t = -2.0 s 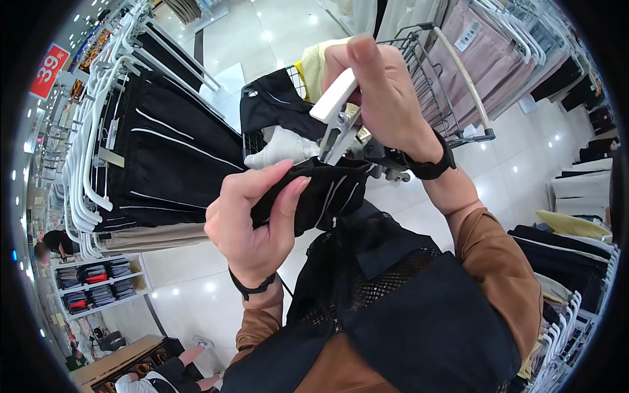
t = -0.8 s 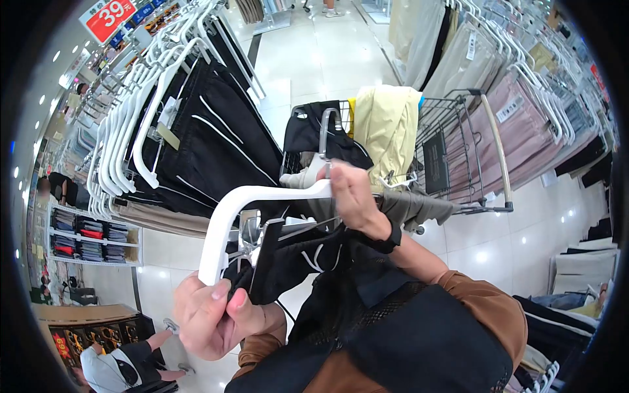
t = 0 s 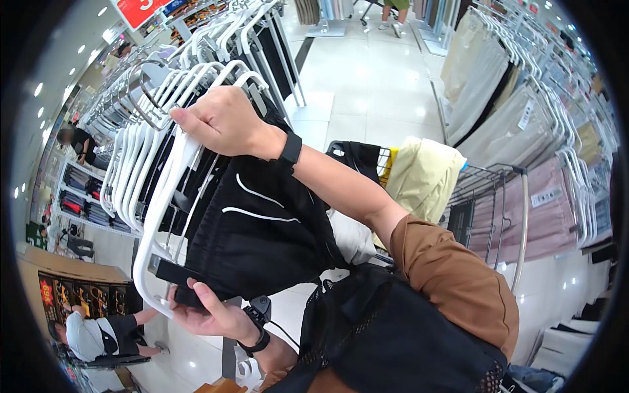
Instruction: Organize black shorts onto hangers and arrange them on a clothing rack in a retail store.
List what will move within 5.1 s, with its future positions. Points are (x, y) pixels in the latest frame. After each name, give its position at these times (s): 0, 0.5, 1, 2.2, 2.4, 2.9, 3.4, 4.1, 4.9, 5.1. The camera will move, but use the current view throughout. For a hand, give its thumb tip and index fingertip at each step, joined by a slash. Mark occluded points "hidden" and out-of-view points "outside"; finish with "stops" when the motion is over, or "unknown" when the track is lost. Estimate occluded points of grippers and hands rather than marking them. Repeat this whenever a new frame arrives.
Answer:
black shorts with white drawstrings: (260, 226) (249, 195) (240, 202) (243, 199) (239, 194) (233, 183) stops
white clip hanger: (185, 152) (175, 140) (162, 143) (154, 121) stops
black shorts with white piping: (356, 159) (356, 159) (356, 159) (356, 159) (356, 159) (356, 159) (356, 159) (356, 159) (364, 185) (364, 190)
left hand: (196, 283)/(171, 283) (167, 245)/(149, 218) (132, 226)/(127, 217) (313, 207)/(303, 218) (270, 176)/(276, 186) (309, 194)/(307, 197) (311, 218)/(304, 216) (379, 234)/(371, 228) (376, 210)/(367, 207) (350, 209)/(350, 204)
right hand: (176, 118)/(212, 130) (168, 97)/(201, 110) (162, 109)/(196, 114) (372, 255)/(374, 242) (374, 259)/(376, 249) (377, 257)/(379, 253) (380, 262)/(382, 258) (383, 269)/(386, 269) stops

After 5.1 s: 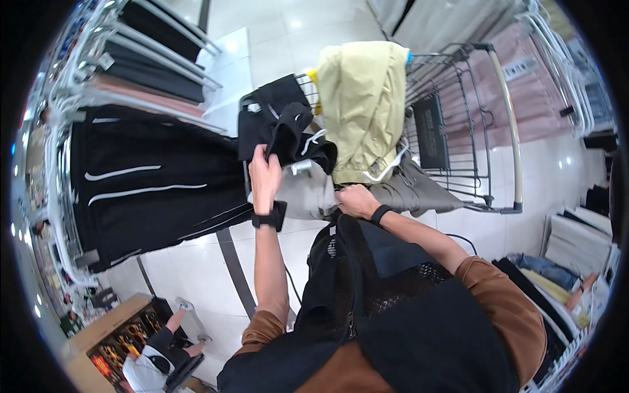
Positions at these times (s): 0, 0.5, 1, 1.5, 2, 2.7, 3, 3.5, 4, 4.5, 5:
black shorts with white piping: (280, 126) (266, 175) (262, 225) (271, 259) (257, 347) (246, 355) (258, 350) (261, 332) (269, 300) (273, 277) (276, 320)
white clip hanger: (387, 167) (387, 167) (387, 167) (387, 167) (387, 167) (382, 174) (381, 173) (358, 160) (311, 328) (326, 303) (304, 313)
left hand: (269, 155)/(270, 149) (244, 245)/(246, 229) (224, 297)/(199, 284) (274, 327)/(276, 315) outside outside outside (213, 389)/(202, 379) (292, 359)/(263, 332) (297, 342)/(279, 335) (295, 333)/(280, 333)
right hand: (343, 205)/(346, 201) (320, 219)/(309, 184) (310, 331)/(311, 320) (301, 377)/(298, 363) (284, 318)/(283, 305) (399, 176)/(385, 170) (386, 182)/(384, 178) (357, 173)/(361, 168) (295, 366)/(285, 352) (285, 370)/(283, 352) (275, 368)/(279, 339)

